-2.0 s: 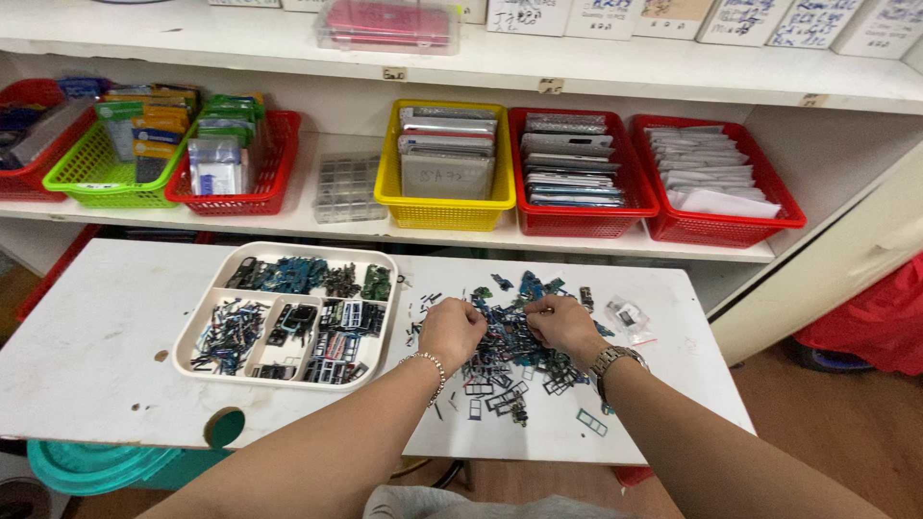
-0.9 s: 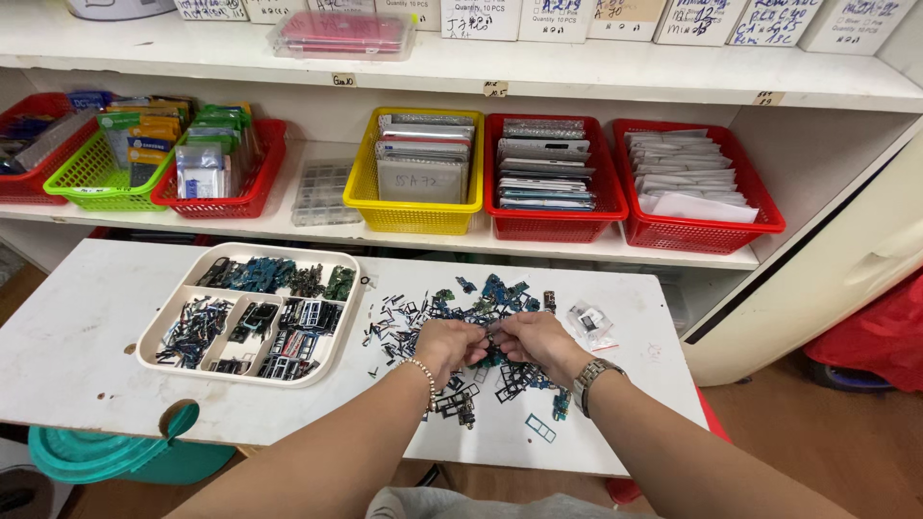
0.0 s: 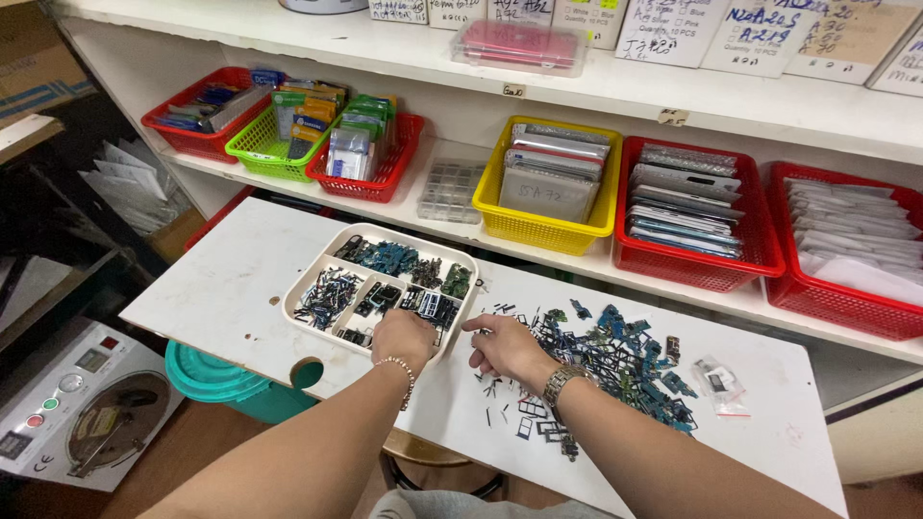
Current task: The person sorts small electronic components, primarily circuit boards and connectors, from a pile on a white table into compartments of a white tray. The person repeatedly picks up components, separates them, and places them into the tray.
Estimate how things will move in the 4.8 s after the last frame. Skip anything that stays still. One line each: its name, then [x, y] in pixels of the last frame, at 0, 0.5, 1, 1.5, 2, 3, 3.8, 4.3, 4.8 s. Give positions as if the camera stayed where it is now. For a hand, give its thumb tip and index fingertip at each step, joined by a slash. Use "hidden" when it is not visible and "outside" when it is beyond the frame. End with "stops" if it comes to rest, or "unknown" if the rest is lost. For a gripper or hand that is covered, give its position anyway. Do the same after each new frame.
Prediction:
small dark phone components: hidden hidden hidden hidden hidden [532, 350] [546, 334] [563, 338] [563, 335]
left hand: [432, 335]/[427, 332] [412, 327]/[401, 321] [418, 336]/[416, 332] [488, 313]/[486, 312] [529, 359]/[530, 352] [511, 347]/[506, 348] [536, 328]/[539, 326] [554, 337]/[554, 338] [548, 343]/[549, 338]
right hand: [478, 339]/[463, 332] [439, 339]/[425, 332] [424, 335]/[421, 340] [508, 326]/[502, 323] [571, 368]/[575, 346] [541, 366]/[544, 348] [554, 332]/[553, 337] [573, 337]/[566, 341] [585, 328]/[580, 334]

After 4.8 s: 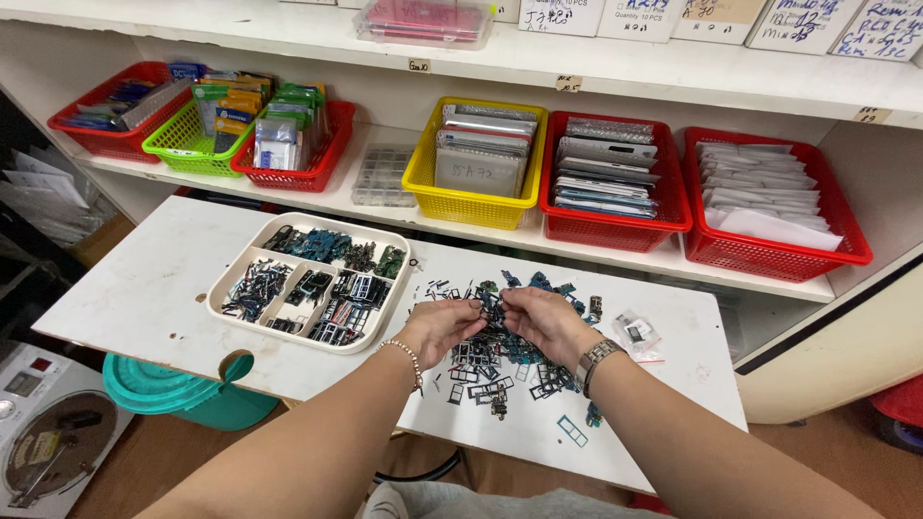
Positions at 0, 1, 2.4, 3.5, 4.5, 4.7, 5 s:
small dark phone components: [489, 303] [471, 301] [284, 278] hidden hidden hidden hidden
left hand: [476, 312]/[478, 308] [464, 310]/[470, 300] [273, 290]/[274, 290] [311, 268]/[314, 268] [510, 289]/[505, 290] [523, 286]/[517, 285] [524, 285]/[510, 279]
right hand: [507, 293]/[504, 300] [476, 306]/[477, 307] [283, 267]/[287, 274] [323, 252]/[326, 253] [544, 294]/[555, 294] [539, 294]/[558, 294] [538, 301]/[553, 301]

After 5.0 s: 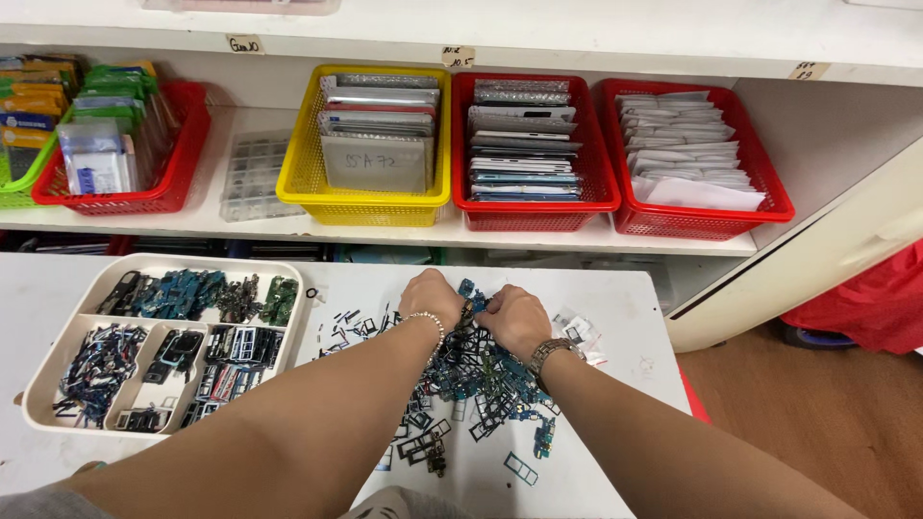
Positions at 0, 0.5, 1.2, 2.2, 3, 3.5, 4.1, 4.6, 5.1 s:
blue circuit board: [476, 301] [457, 289] [283, 306] [190, 286] hidden hidden hidden hidden hidden
green circuit board: hidden hidden hidden hidden hidden hidden [469, 373] [472, 368] [445, 357]
left hand: [458, 300]/[441, 292] [447, 294]/[447, 296] [279, 317]/[279, 306] [175, 289]/[180, 282] [222, 309]/[228, 305] [369, 342]/[371, 337] [454, 370]/[453, 367] [458, 374]/[461, 372] [446, 338]/[444, 348]
right hand: [476, 320]/[494, 313] [462, 301]/[473, 290] [284, 305]/[292, 301] [205, 295]/[211, 280] [252, 298]/[261, 295] [382, 344]/[385, 342] [484, 376]/[501, 369] [488, 374]/[500, 372] [451, 358]/[457, 363]

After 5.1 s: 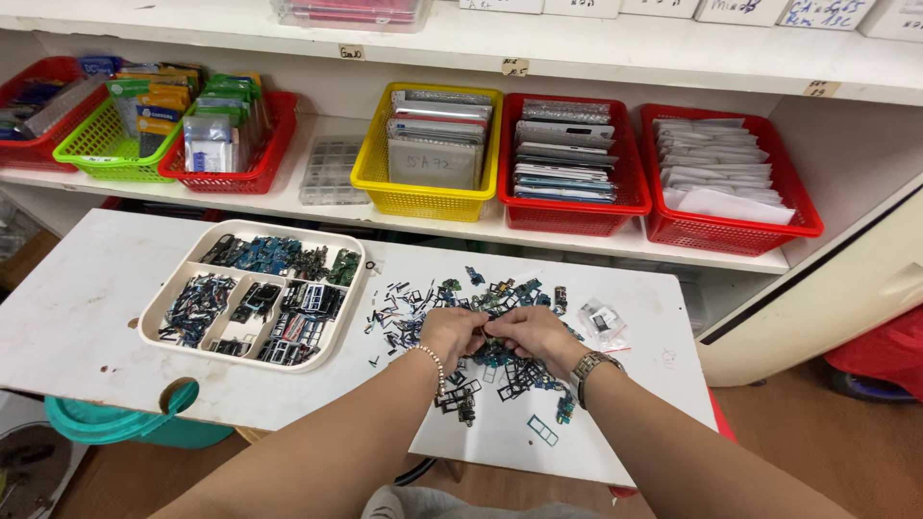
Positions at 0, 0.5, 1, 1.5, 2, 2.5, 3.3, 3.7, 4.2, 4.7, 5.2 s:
green circuit board: [483, 330] [461, 324] [466, 296] [392, 289] [326, 259] [335, 261] hidden hidden hidden hidden hidden
left hand: [485, 315]/[482, 324] [454, 306]/[452, 309] [461, 300]/[457, 295] [391, 297]/[386, 288] [323, 263]/[318, 258] [325, 267]/[327, 259] [392, 276]/[395, 272] [473, 303]/[477, 300] [492, 352]/[492, 341] [483, 356]/[479, 334] [492, 325]/[494, 327]
right hand: [489, 328]/[493, 336] [485, 306]/[494, 298] [480, 293]/[479, 291] [406, 285]/[405, 288] [355, 263]/[361, 262] [348, 263]/[348, 257] [404, 276]/[406, 273] [514, 308]/[512, 303] [547, 354]/[559, 340] [512, 362]/[519, 343] [506, 337]/[513, 337]

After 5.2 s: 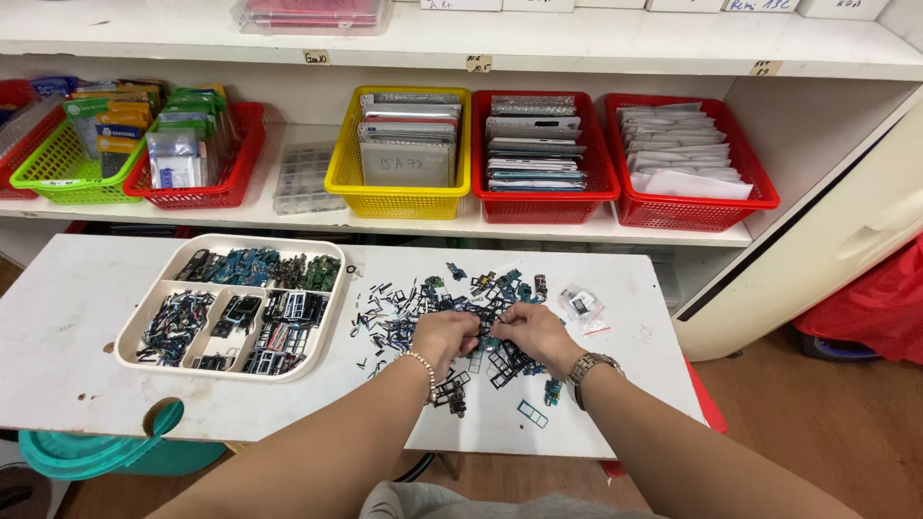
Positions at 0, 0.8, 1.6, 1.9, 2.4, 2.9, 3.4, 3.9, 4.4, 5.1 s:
dark SIM card tray: [485, 330] [438, 318] [305, 334] [317, 344] hidden hidden hidden hidden hidden hidden
left hand: [478, 321]/[479, 323] [436, 313]/[433, 314] [300, 328]/[293, 332] [317, 345]/[290, 331] [311, 332]/[295, 326] [429, 327]/[426, 325] [433, 394]/[433, 376] [431, 386]/[428, 379] [435, 389]/[433, 378] [426, 401]/[425, 386]
right hand: [492, 331]/[499, 331] [446, 321]/[447, 313] [321, 315]/[323, 313] [329, 314]/[331, 314] [338, 309]/[344, 313] [452, 319]/[454, 320] [465, 385]/[460, 369] [477, 384]/[482, 374] [455, 388]/[461, 378] [447, 392]/[450, 384]

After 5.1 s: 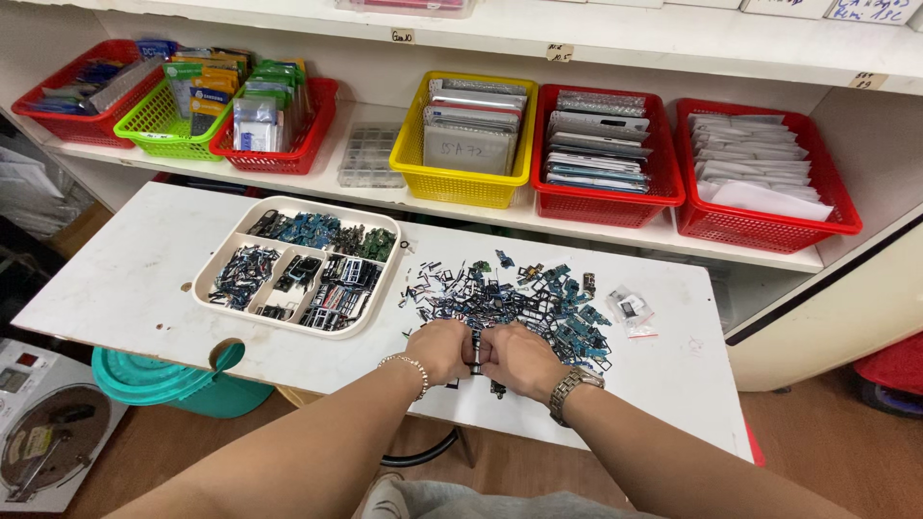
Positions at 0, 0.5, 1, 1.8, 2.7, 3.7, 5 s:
bunch of black SIM card trays: [476, 352] [485, 327] [444, 312] [352, 290] [360, 298] hidden hidden
small dark blue component: hidden hidden hidden hidden hidden [467, 314] [500, 307]
left hand: [465, 377]/[465, 363] [473, 319]/[475, 320] [435, 303]/[438, 302] [349, 288]/[347, 283] [357, 301]/[352, 297] [444, 316]/[447, 312] [491, 302]/[488, 297]
right hand: [488, 371]/[491, 364] [488, 317]/[487, 321] [449, 298]/[449, 300] [378, 277]/[380, 283] [387, 281]/[390, 290] [476, 307]/[478, 315] [509, 302]/[507, 306]

